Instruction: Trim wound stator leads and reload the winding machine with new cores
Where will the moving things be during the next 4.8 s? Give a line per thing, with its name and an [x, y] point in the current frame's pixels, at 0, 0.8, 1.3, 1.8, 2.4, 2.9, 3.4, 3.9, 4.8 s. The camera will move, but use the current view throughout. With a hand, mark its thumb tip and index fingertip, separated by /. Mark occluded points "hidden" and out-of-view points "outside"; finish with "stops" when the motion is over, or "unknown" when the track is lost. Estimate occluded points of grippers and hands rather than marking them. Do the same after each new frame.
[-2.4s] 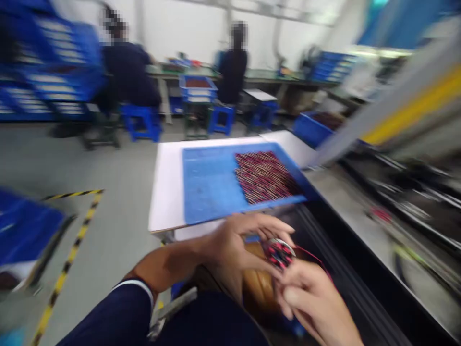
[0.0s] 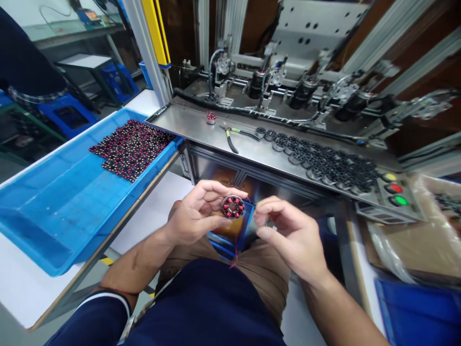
red-wound stator: [233, 207] [232, 210] [236, 218] [234, 218] [228, 214] [231, 224] [230, 227] [233, 226] [244, 231]
left hand: [232, 224]/[230, 194] [234, 245]/[238, 198] [242, 232]/[244, 205] [239, 233]/[244, 205] [236, 232]/[236, 200] [236, 235]/[243, 210] [236, 244]/[246, 215] [242, 244]/[249, 213] [255, 255]/[254, 215]
right hand: [247, 227]/[253, 219] [247, 216]/[253, 226] [247, 223]/[251, 220] [245, 224]/[256, 211] [242, 226]/[244, 227] [253, 226]/[252, 234] [251, 234]/[249, 236] [250, 246]/[257, 234] [259, 243]/[261, 241]

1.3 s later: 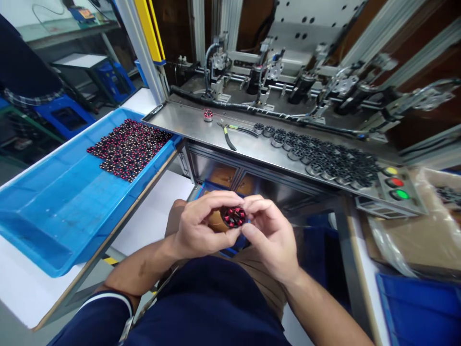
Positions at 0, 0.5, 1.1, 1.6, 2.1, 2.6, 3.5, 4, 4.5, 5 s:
red-wound stator: [233, 216] [231, 216] [225, 212] [229, 222] [227, 226] [229, 224] [241, 229] [241, 223] [242, 216] [243, 224]
left hand: [239, 230]/[241, 203] [237, 231]/[241, 203] [234, 230]/[233, 198] [234, 233]/[239, 207] [233, 242]/[242, 213] [239, 242]/[245, 211] [253, 253]/[249, 213] [244, 260]/[245, 204] [228, 231]/[238, 213] [238, 229]/[241, 217]
right hand: [244, 220]/[249, 217] [242, 222]/[253, 208] [239, 224]/[241, 225] [251, 223]/[249, 231] [248, 231]/[246, 234] [247, 244]/[254, 232] [257, 240]/[257, 239] [259, 227]/[255, 231] [262, 215]/[258, 226] [259, 227]/[256, 228]

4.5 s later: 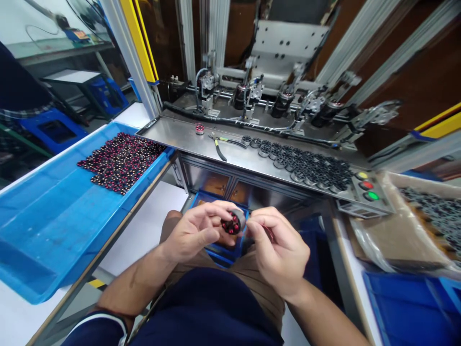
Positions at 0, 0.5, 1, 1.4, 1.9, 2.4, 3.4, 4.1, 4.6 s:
left hand: [221, 237]/[229, 219] [229, 234]/[233, 224] [236, 244]/[228, 208] [233, 241]/[227, 207] [226, 251]/[224, 203] [238, 233]/[239, 220] [231, 242]/[231, 206] [214, 228]/[212, 206] [232, 222]/[245, 221]
right hand: [251, 220]/[248, 231] [249, 232]/[246, 233] [246, 217]/[245, 235] [244, 217]/[244, 232] [249, 226]/[246, 232] [248, 244]/[270, 207] [259, 219]/[255, 225] [255, 217]/[251, 228] [258, 219]/[256, 228]

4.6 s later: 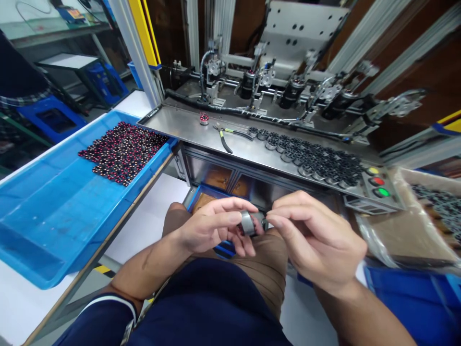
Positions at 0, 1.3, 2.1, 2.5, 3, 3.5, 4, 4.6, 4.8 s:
red-wound stator: [249, 223] [240, 202] [250, 217] [242, 212] [239, 218] [240, 220] [242, 222] [222, 220] [216, 219]
left hand: [241, 216]/[255, 215] [241, 219]/[248, 192] [256, 244]/[258, 202] [243, 225]/[252, 199] [242, 242]/[247, 205] [244, 242]/[249, 208] [243, 239]/[255, 209] [222, 235]/[232, 213] [216, 232]/[225, 210]
right hand: [270, 214]/[269, 224] [243, 219]/[242, 234] [248, 227]/[261, 208] [248, 224]/[254, 224] [261, 221]/[259, 227] [252, 232]/[257, 240] [275, 236]/[280, 236] [247, 237]/[252, 219] [218, 229]/[226, 234]

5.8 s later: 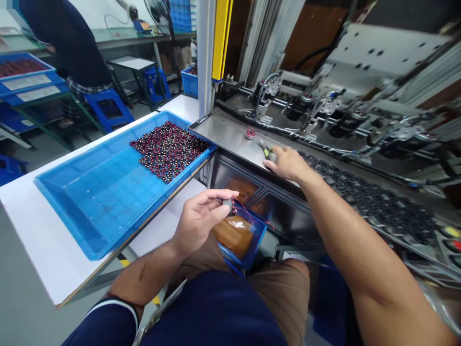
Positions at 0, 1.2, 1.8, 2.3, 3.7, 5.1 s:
red-wound stator: [229, 206] [284, 236] [280, 237] [277, 238] stops
green and black cutting pliers: [268, 153] [292, 277] [288, 274] [285, 274] [294, 261] [297, 282]
left hand: [229, 208]/[232, 196] [290, 254]/[293, 226] [281, 251]/[288, 226] [274, 245]/[286, 231] [266, 248]/[281, 223] [259, 243]/[288, 236]
right hand: [264, 162]/[271, 152] [275, 293]/[287, 256] [276, 287]/[283, 254] [275, 289]/[279, 253] [284, 273]/[288, 240] [302, 322]/[292, 265]

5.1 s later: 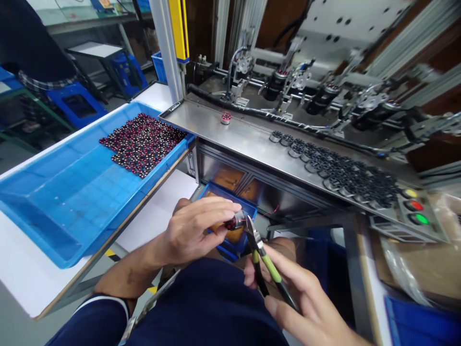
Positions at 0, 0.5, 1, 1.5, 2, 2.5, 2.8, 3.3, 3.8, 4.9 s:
red-wound stator: [235, 220] [234, 219] [235, 215] [221, 209] [213, 202] [154, 203] [98, 167] [111, 152] hidden hidden
red-wound stator: [225, 118] [225, 118] [225, 118] [225, 118] [225, 118] [225, 118] [225, 118] [225, 118] [225, 118] [216, 168]
green and black cutting pliers: [261, 257] [262, 256] [272, 248] [269, 244] [266, 245] [258, 138] [246, 127] [245, 129] stops
left hand: [225, 226]/[241, 214] [225, 225]/[242, 213] [224, 227]/[238, 218] [216, 219]/[215, 178] [204, 209]/[210, 178] [159, 210]/[151, 184] [105, 162]/[102, 157] [117, 149]/[112, 145] [203, 116]/[202, 108] [219, 178]/[205, 133]
right hand: [267, 293]/[256, 241] [265, 288]/[253, 239] [268, 273]/[265, 233] [268, 265]/[262, 232] [263, 266]/[259, 237] [255, 149]/[260, 134] [243, 132]/[253, 128] [241, 134]/[248, 130] [239, 136]/[244, 132] [247, 143]/[242, 142]

